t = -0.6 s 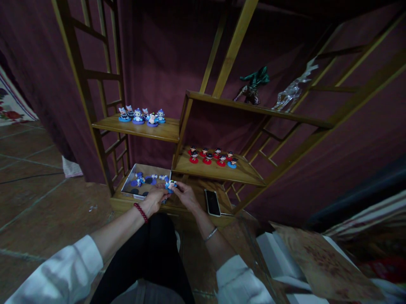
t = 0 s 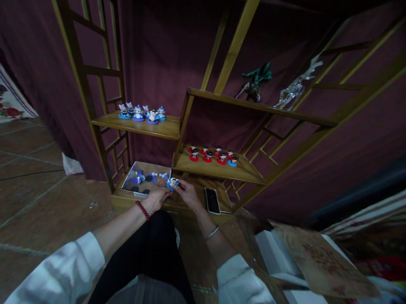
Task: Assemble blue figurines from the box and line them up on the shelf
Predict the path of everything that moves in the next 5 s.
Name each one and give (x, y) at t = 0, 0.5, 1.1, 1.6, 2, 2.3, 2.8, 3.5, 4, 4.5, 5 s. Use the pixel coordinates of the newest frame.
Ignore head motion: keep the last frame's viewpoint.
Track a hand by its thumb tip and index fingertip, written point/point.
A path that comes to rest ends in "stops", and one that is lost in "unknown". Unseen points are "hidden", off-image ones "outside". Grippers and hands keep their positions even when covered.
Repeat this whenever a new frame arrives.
pink pig figurine in blue robe on blue base: (172, 183) (168, 182) (162, 176) (156, 168) (151, 157) (149, 154) (149, 146) (151, 135) (153, 126) (152, 122) (150, 122)
left hand: (172, 190)/(171, 184) (168, 189)/(166, 183) (162, 182)/(158, 176) (156, 174)/(153, 168) (150, 165)/(149, 159) (147, 161)/(146, 155) (147, 155)/(146, 149) (149, 142)/(148, 137) (151, 133)/(146, 128) (151, 131)/(148, 124) (150, 129)/(145, 122)
right hand: (173, 186)/(171, 182) (170, 185)/(168, 181) (163, 178)/(161, 174) (156, 170)/(156, 165) (152, 161)/(151, 157) (149, 156)/(148, 152) (149, 150)/(148, 146) (151, 139)/(151, 135) (153, 130)/(153, 126) (152, 126)/(152, 122) (150, 124)/(150, 122)

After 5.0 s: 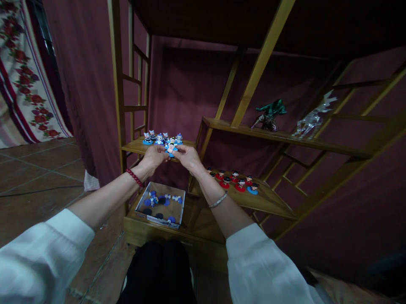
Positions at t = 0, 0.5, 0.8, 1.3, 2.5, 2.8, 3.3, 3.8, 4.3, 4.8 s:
pink pig figurine in blue robe on blue base: (171, 149) (170, 149) (171, 149) (171, 148) (181, 148) (182, 147) (182, 147) (184, 143) (186, 141) (187, 140)
left hand: (171, 156)/(168, 151) (171, 155)/(167, 150) (170, 155)/(168, 151) (170, 156)/(168, 148) (176, 150)/(177, 148) (177, 151)/(180, 148) (177, 152)/(182, 150) (182, 151)/(189, 151) (186, 146)/(189, 149) unknown
right hand: (171, 151)/(170, 149) (169, 150)/(170, 151) (170, 150)/(171, 152) (170, 155)/(170, 151) (181, 153)/(181, 144) (181, 153)/(183, 141) (179, 153)/(188, 136) (181, 153)/(192, 131) (182, 146)/(194, 132) (184, 139)/(191, 135)

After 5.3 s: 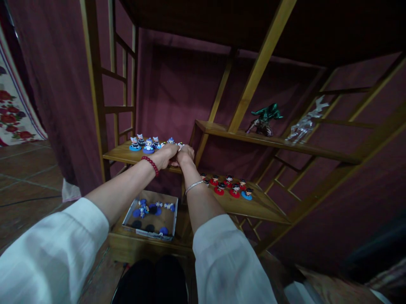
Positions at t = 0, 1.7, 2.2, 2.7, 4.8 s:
left hand: (179, 149)/(183, 151) (171, 158)/(173, 157) (170, 158)/(172, 157) (167, 160)/(172, 158) unknown

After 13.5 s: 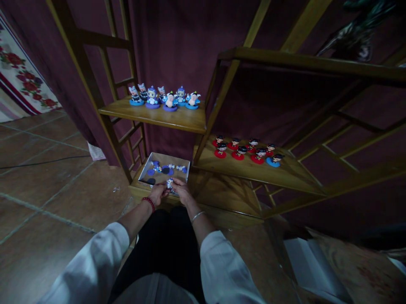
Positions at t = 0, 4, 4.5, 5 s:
small white and purple figurine: (169, 183) (176, 181) stops
right hand: (170, 183)/(170, 178) (178, 179)/(180, 176) stops

